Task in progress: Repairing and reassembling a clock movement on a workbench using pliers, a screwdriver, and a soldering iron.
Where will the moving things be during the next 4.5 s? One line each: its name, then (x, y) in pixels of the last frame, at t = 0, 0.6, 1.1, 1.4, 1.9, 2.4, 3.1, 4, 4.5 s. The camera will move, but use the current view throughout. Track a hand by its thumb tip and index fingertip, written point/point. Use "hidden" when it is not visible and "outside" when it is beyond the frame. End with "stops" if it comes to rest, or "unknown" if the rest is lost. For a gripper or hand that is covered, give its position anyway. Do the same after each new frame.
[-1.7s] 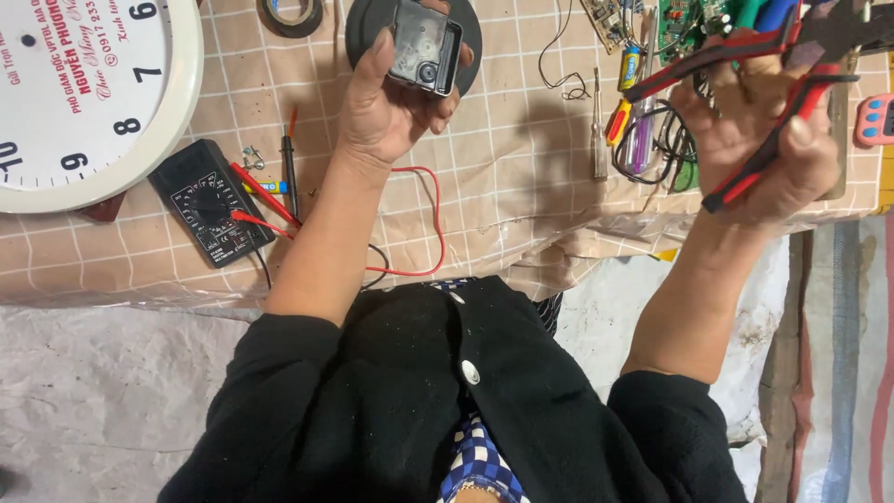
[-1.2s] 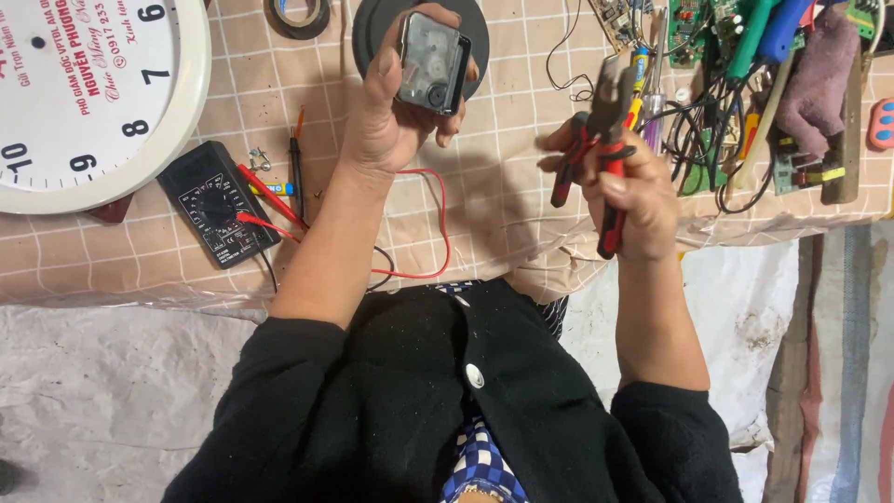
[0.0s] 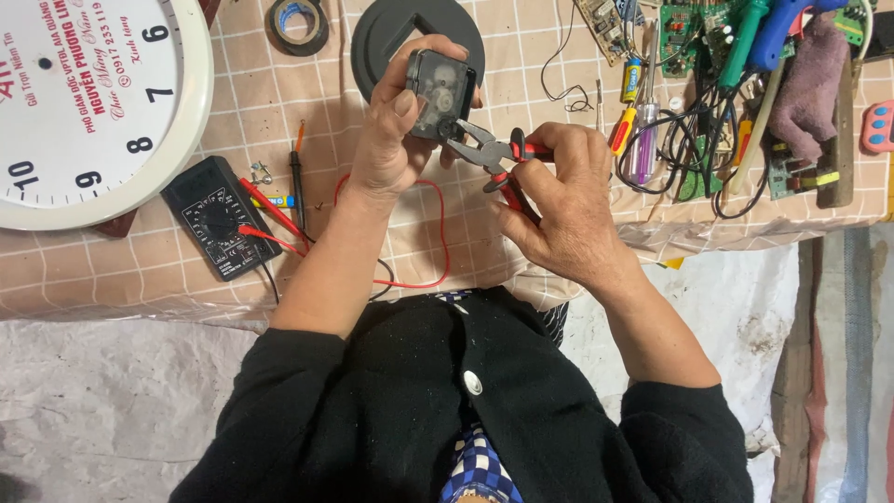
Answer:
black clock movement with clear cover: (440, 95) (444, 97) (438, 88) (433, 84) (442, 102) (439, 91) (431, 81) (429, 76) (422, 79)
red and black pliers: (517, 168) (515, 169) (508, 168) (512, 167) (515, 153) (504, 158) (506, 154) (481, 157) (511, 138)
left hand: (415, 96)/(457, 56) (417, 88)/(468, 68) (430, 91)/(455, 54) (415, 81)/(448, 52) (396, 54)/(474, 92) (396, 58)/(461, 75) (404, 65)/(452, 56) (396, 56)/(446, 50) (375, 46)/(452, 61)
right hand: (494, 198)/(521, 179) (499, 202)/(522, 185) (488, 195)/(511, 185) (484, 196)/(499, 182) (505, 179)/(527, 171) (484, 188)/(510, 172) (484, 190)/(506, 178) (459, 192)/(476, 172) (509, 188)/(503, 156)

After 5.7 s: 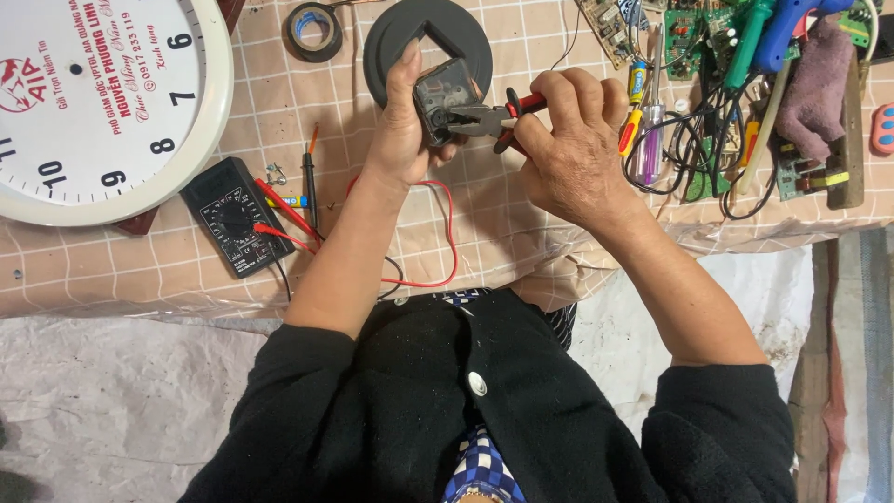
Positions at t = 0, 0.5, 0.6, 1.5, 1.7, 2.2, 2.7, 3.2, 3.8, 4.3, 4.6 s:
black clock movement with clear cover: (447, 101) (451, 102) (450, 102) (450, 102) (452, 102) (453, 104) (443, 95) (433, 77) (432, 71) stops
left hand: (413, 53)/(473, 88) (419, 53)/(475, 91) (418, 51)/(474, 91) (414, 51)/(478, 98) (418, 55)/(479, 100) (414, 55)/(483, 104) (399, 49)/(469, 81) (386, 52)/(439, 35) (411, 62)/(442, 40) (417, 75)/(430, 31) (418, 77)/(416, 24)
right hand: (538, 130)/(528, 129) (550, 133)/(536, 130) (551, 132)/(532, 132) (552, 131)/(538, 133) (551, 134)/(541, 132) (550, 143)/(530, 126) (520, 153)/(522, 137) (517, 160)/(515, 148) (513, 160)/(510, 147) stops

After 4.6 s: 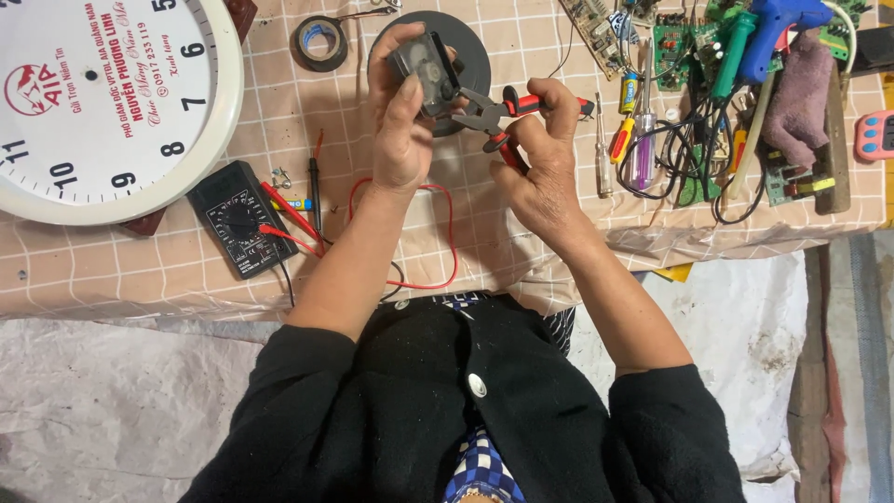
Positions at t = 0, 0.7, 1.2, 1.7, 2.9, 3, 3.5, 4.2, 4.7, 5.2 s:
black clock movement with clear cover: (426, 73) (435, 85) (440, 86) (435, 81) (442, 87) (444, 88) (453, 92) (438, 87) (425, 81) (426, 84)
left hand: (417, 82)/(416, 33) (414, 72)/(451, 56) (424, 79)/(449, 51) (422, 87)/(433, 39) (435, 133)/(434, 38) (440, 133)/(436, 40) (457, 132)/(444, 50) (423, 117)/(442, 37) (419, 60)/(439, 28) (386, 50)/(444, 34)
right hand: (506, 161)/(506, 151) (513, 163)/(504, 153) (512, 161)/(508, 151) (504, 162)/(503, 151) (507, 153)/(512, 143) (509, 154)/(511, 132) (497, 163)/(504, 144) (512, 148)/(513, 142) (513, 150)/(515, 147) (509, 142)/(513, 141)

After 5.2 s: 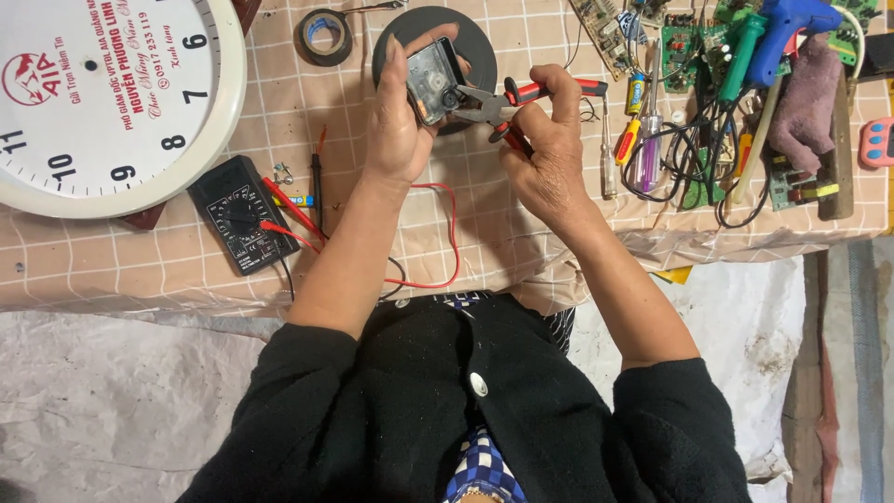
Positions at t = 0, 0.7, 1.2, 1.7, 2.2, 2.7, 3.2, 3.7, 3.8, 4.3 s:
black clock movement with clear cover: (433, 81) (430, 83) (416, 78) (436, 91) (430, 87) (388, 71) (413, 78) (422, 84) (424, 83) (440, 80)
red and black pliers: (520, 113) (513, 119) (508, 125) (513, 116) (510, 117) (527, 112) hidden hidden hidden (690, 87)
left hand: (394, 46)/(452, 31) (388, 63)/(437, 33) (380, 66)/(416, 29) (403, 44)/(459, 44) (393, 47)/(451, 42) (337, 61)/(377, 25) (359, 54)/(414, 31) (371, 57)/(431, 37) (371, 56)/(435, 37) (394, 46)/(451, 33)
right hand: (515, 141)/(519, 140) (498, 143)/(505, 134) (495, 156)/(496, 147) (519, 144)/(514, 138) (510, 145)/(510, 141) (507, 135)/(523, 125) unknown

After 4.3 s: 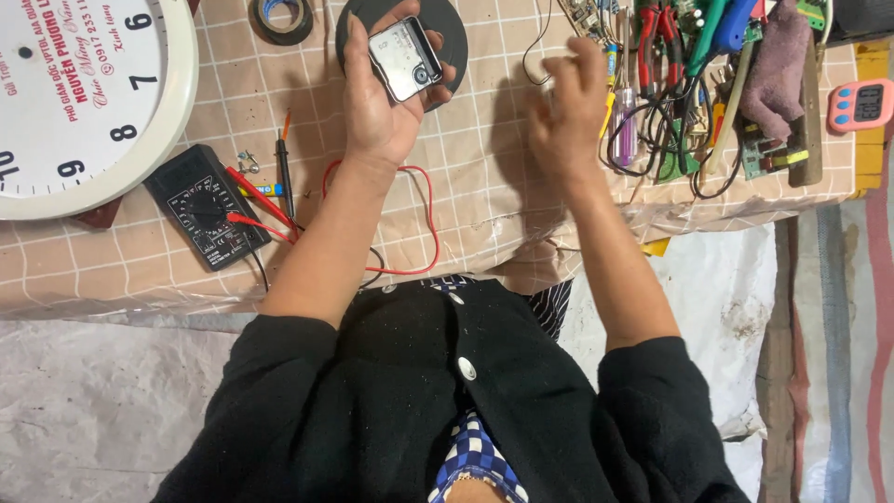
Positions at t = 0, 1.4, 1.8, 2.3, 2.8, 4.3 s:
black clock movement with clear cover: (405, 59) (442, 79) (444, 83) (444, 84) (447, 85) (419, 65)
left hand: (352, 23)/(414, 8) (429, 47)/(448, 59) (428, 49)/(451, 68) (425, 49)/(446, 57) (432, 49)/(457, 61) (383, 37)/(443, 45)
right hand: (543, 82)/(550, 63) (466, 85)/(467, 98) (468, 87)/(466, 99) (474, 88)/(468, 96) (475, 94)/(471, 104) (624, 123)/(610, 104)

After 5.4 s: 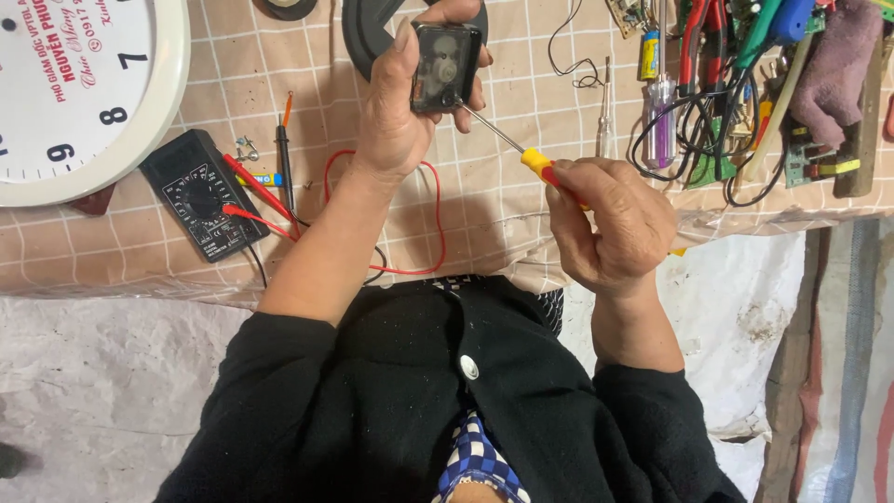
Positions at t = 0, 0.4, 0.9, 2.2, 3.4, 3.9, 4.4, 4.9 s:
black clock movement with clear cover: (446, 67) (448, 69) (454, 74) (442, 66) (439, 65) (435, 60) (437, 62) (426, 56)
yellow and red screwdriver: (531, 158) (529, 158) (535, 148) (523, 139) (527, 130) (520, 131) (523, 123) (523, 117)
left hand: (407, 34)/(471, 13) (414, 37)/(474, 15) (429, 42)/(479, 23) (414, 32)/(465, 16) (412, 35)/(460, 15) (400, 29)/(454, 10) (406, 32)/(456, 11) (393, 29)/(448, 4)
right hand: (558, 182)/(560, 170) (554, 182)/(555, 169) (557, 170)/(557, 153) (561, 166)/(582, 150) (567, 146)/(582, 126) (564, 153)/(576, 139) (564, 158)/(574, 125) (572, 128)/(579, 123)

